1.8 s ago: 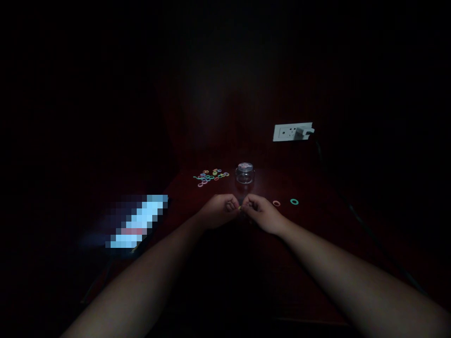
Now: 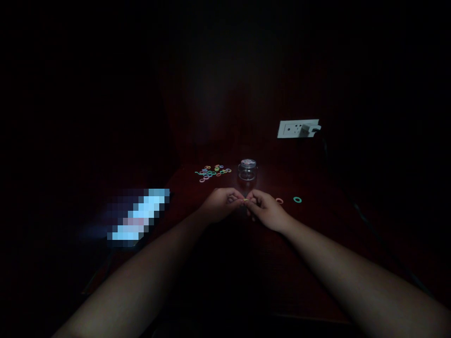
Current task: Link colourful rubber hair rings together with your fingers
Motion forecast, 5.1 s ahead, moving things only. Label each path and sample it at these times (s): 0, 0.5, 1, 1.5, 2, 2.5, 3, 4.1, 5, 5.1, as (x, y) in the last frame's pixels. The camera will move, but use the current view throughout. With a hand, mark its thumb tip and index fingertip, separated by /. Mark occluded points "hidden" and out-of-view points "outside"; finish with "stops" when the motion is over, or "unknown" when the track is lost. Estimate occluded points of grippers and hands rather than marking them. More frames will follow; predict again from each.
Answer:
left hand: (245, 202)/(244, 202) (245, 203)/(244, 204) (245, 203)/(243, 203) (244, 205)/(243, 206) (246, 211)/(244, 209) (246, 212)/(244, 209) (243, 205)/(242, 205) stops
right hand: (243, 204)/(246, 205) (245, 203)/(246, 209) (245, 202)/(246, 210) (244, 205)/(246, 212) (243, 204)/(250, 215) (245, 206)/(250, 216) (245, 205)/(252, 216) (248, 199)/(251, 210) (244, 205)/(246, 205) (244, 206)/(246, 207)

